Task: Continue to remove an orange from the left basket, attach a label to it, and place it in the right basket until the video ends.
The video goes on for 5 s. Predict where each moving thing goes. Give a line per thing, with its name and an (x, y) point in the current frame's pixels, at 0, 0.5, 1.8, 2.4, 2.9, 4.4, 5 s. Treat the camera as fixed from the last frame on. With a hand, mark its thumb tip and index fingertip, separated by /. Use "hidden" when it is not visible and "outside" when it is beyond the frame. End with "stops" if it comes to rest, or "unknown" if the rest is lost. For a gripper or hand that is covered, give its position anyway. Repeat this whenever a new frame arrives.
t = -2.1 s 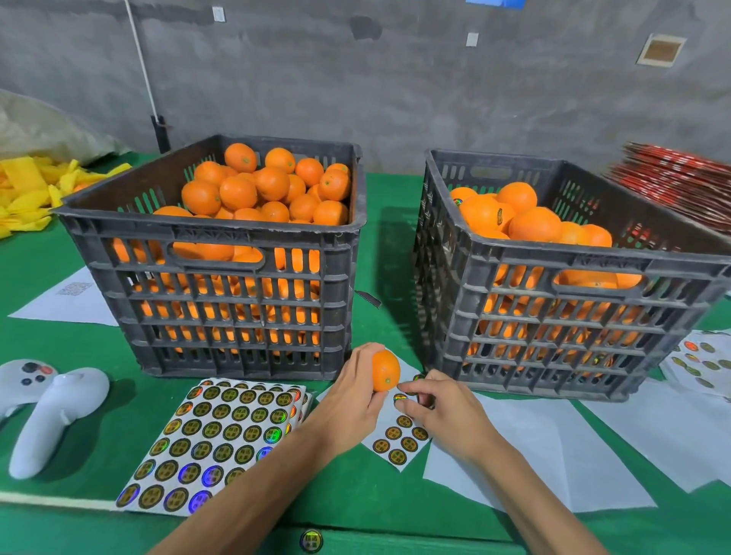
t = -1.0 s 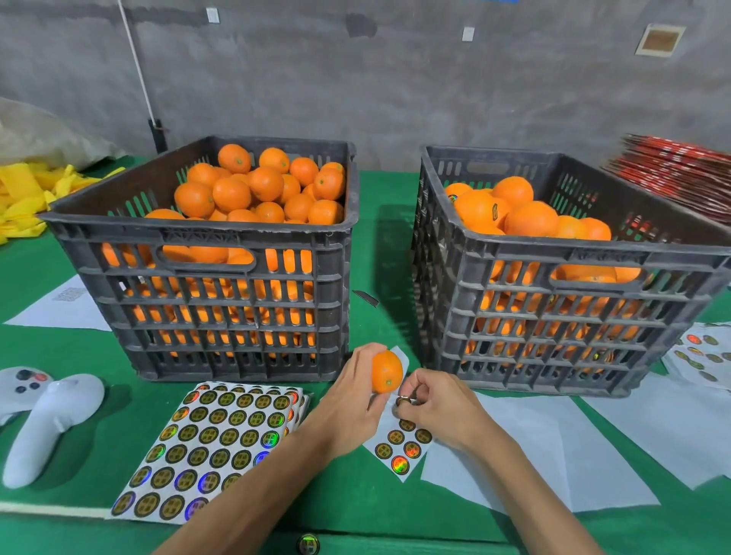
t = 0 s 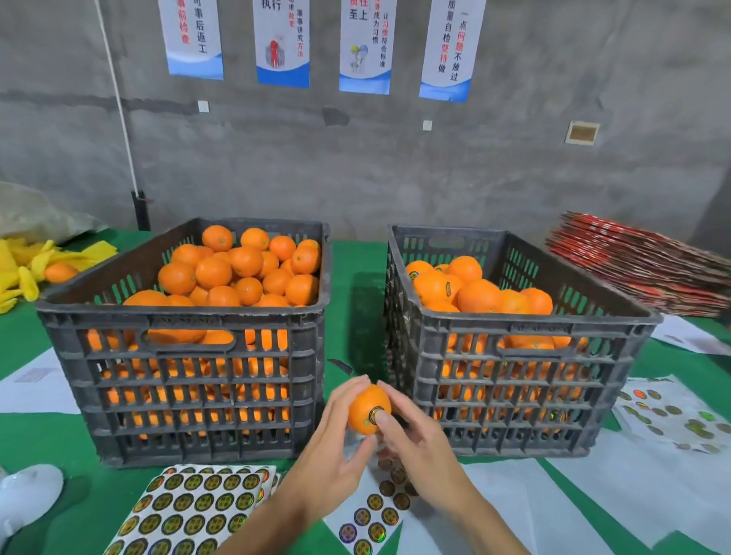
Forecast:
orange: (369, 409) (393, 309) (423, 261) stops
orange: hidden hidden hidden (351, 300) (351, 431) (349, 440) (348, 439)
partly used sticker sheet: (368, 509) (368, 509) (368, 509) (368, 509) (360, 496) (353, 505) (354, 513)
round holographic sticker: (376, 415) (396, 310) hidden hidden hidden hidden hidden
left hand: (377, 432)/(363, 376) (388, 311)/(394, 279) (187, 305)/(175, 283) (366, 327)/(357, 266) (366, 441)/(357, 402) (356, 443)/(348, 418) (353, 440)/(347, 416)
right hand: (375, 414)/(375, 382) (402, 314)/(404, 288) (414, 291)/(407, 284) (365, 369)/(356, 349) (383, 461)/(382, 446) (363, 469)/(381, 473) (372, 454)/(380, 457)

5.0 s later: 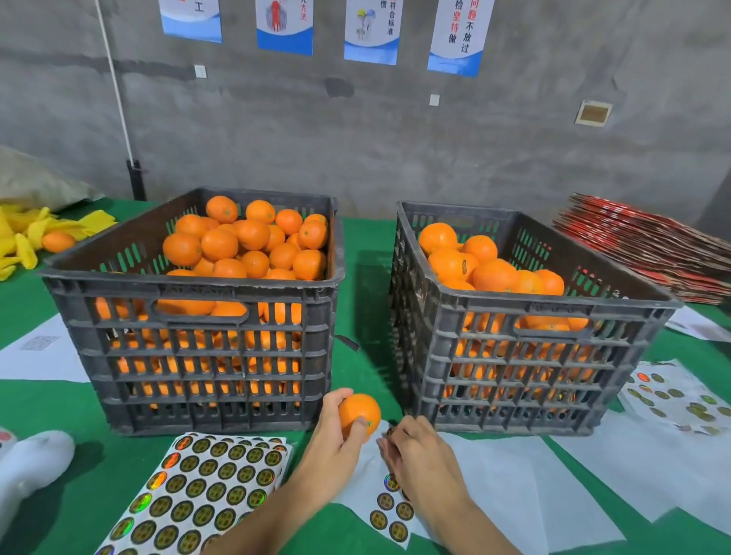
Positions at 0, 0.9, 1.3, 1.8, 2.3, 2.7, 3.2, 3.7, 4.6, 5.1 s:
orange: (359, 414) (358, 416) (357, 414) (368, 386) (425, 262) (535, 211) (531, 253) (531, 253) (531, 253) hidden
orange: (219, 244) (219, 244) (219, 244) (219, 244) (219, 244) (219, 244) (219, 244) (221, 240) (379, 232) (381, 385)
round holographic sticker: hidden hidden (382, 414) (383, 393) (436, 268) hidden hidden hidden hidden hidden
left hand: (363, 415)/(357, 391) (361, 417)/(354, 393) (361, 414)/(353, 391) (371, 389)/(363, 354) (423, 260)/(424, 235) (419, 229)/(407, 208) (265, 292)/(255, 260) (233, 260)/(224, 209) (384, 261)/(394, 199) (400, 404)/(385, 353)
right hand: (382, 429)/(388, 432) (382, 442)/(381, 435) (391, 421)/(384, 424) (387, 392)/(410, 347) (438, 269)/(433, 233) (495, 245)/(502, 209) (422, 258)/(422, 236) (417, 261)/(423, 241) (389, 262)/(412, 220) (402, 387)/(394, 368)

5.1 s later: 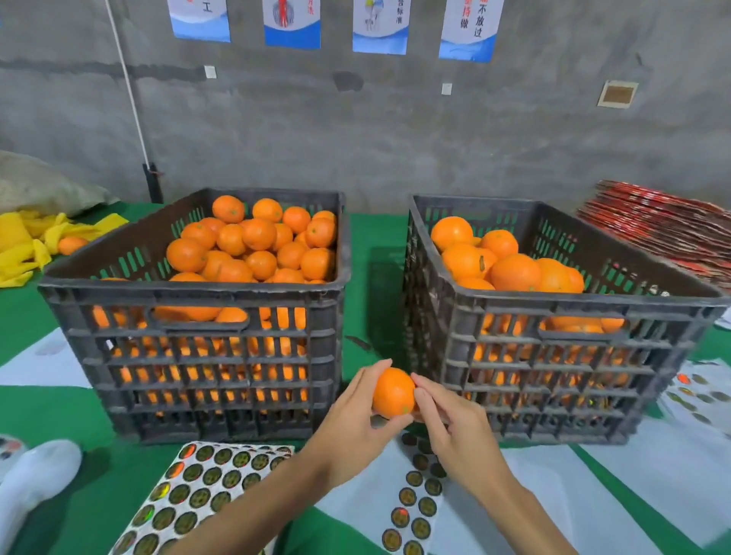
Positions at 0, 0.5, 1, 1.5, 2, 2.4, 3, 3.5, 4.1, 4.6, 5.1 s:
orange: (393, 392) (371, 419) (372, 421) (372, 421) (372, 417) (380, 369) (473, 218) (584, 277) stops
orange: (258, 235) (258, 235) (258, 235) (258, 235) (258, 235) (258, 235) (258, 235) (258, 235) (278, 233) (306, 181) (416, 254)
round holographic sticker: hidden hidden hidden (402, 446) hidden hidden hidden (581, 274) stops
left hand: (414, 414)/(397, 358) (390, 434)/(372, 385) (387, 432)/(367, 385) (389, 435)/(368, 387) (389, 431)/(370, 383) (400, 387)/(375, 335) (466, 253)/(447, 178) (328, 239)/(332, 208) (272, 251)/(277, 216) (309, 198)/(303, 167) (426, 285)/(406, 214)
right hand: (416, 396)/(407, 374) (391, 457)/(402, 442) (392, 444)/(406, 452) (392, 447)/(398, 452) (411, 408)/(405, 406) (388, 390)/(394, 354) (467, 225)/(505, 195) (461, 225)/(460, 206) (428, 228)/(437, 206) (429, 227)/(436, 209) (434, 279)/(448, 242)

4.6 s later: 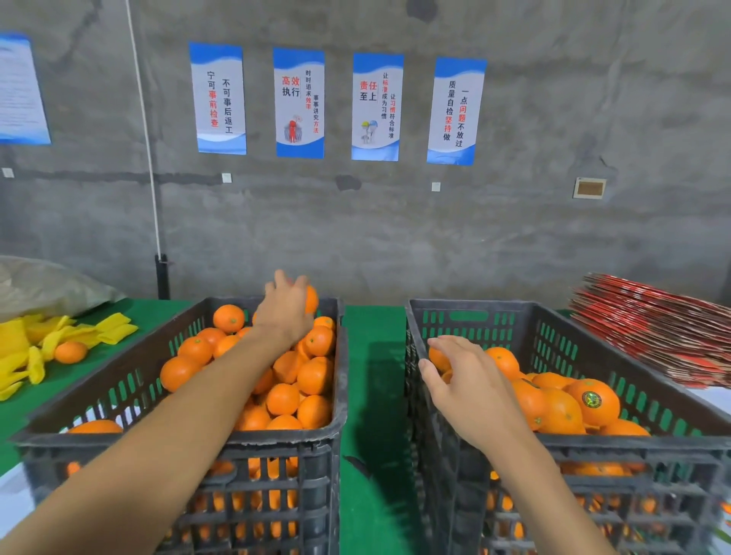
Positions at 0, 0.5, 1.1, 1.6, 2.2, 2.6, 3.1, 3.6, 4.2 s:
orange: (304, 300) (412, 422) outside outside outside outside outside outside outside
round holographic sticker: hidden hidden hidden hidden hidden hidden outside outside (400, 549)
left hand: (307, 315)/(302, 284) (425, 438)/(399, 361) outside/(381, 540) outside/(372, 554) outside outside outside outside outside/(368, 520)
right hand: (425, 355)/(431, 332) (432, 437)/(444, 390) outside outside outside outside outside outside outside/(397, 549)

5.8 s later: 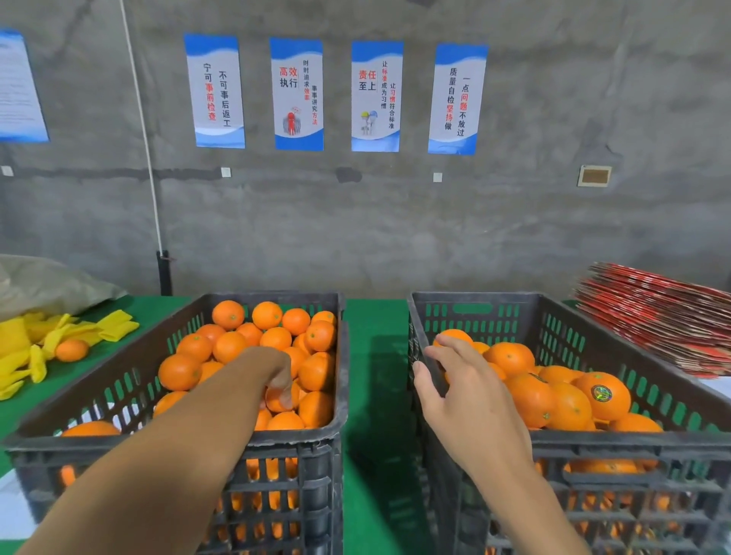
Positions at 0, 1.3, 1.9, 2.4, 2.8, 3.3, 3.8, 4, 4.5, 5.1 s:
orange: (283, 396) outside outside outside outside outside outside outside (389, 484) (525, 338)
left hand: (283, 410)/(274, 391) outside/(384, 536) outside/(378, 550) outside/(382, 553) outside/(379, 551) outside/(379, 554) outside/(377, 550) outside/(376, 542) (399, 503)/(391, 461) (391, 354)/(386, 329)
right hand: (421, 361)/(429, 343) outside outside outside outside outside outside outside (414, 523)/(433, 460) (528, 372)/(512, 333)

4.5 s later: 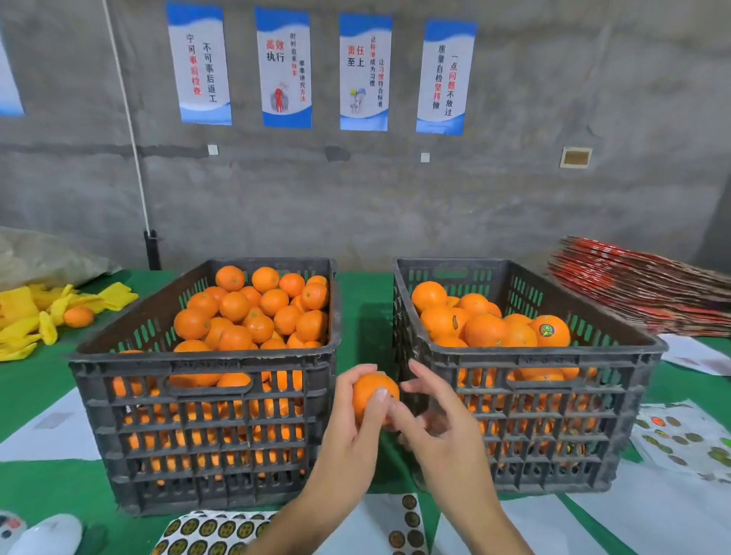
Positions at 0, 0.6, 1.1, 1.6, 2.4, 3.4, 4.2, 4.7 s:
orange: (375, 396) (487, 287) (481, 296) stops
orange: (312, 325) (312, 325) (321, 295) (331, 261) (388, 453) (370, 472) (369, 470) (376, 453)
partly used sticker sheet: (377, 526) (377, 526) (377, 526) (377, 526) (377, 526) (361, 554) (362, 554) (380, 551)
left hand: (381, 390)/(376, 367) (377, 295)/(373, 277) (313, 325)/(323, 302) (335, 276)/(331, 247) (405, 474)/(393, 424) (380, 489)/(364, 443) (380, 488)/(364, 441) (393, 473)/(373, 425)
right hand: (392, 401)/(407, 361) (484, 304)/(473, 276) (445, 294)/(442, 275) (431, 288)/(426, 269) (415, 455)/(404, 439) (391, 534)/(392, 510) (391, 527)/(386, 531) (403, 456)/(396, 445)

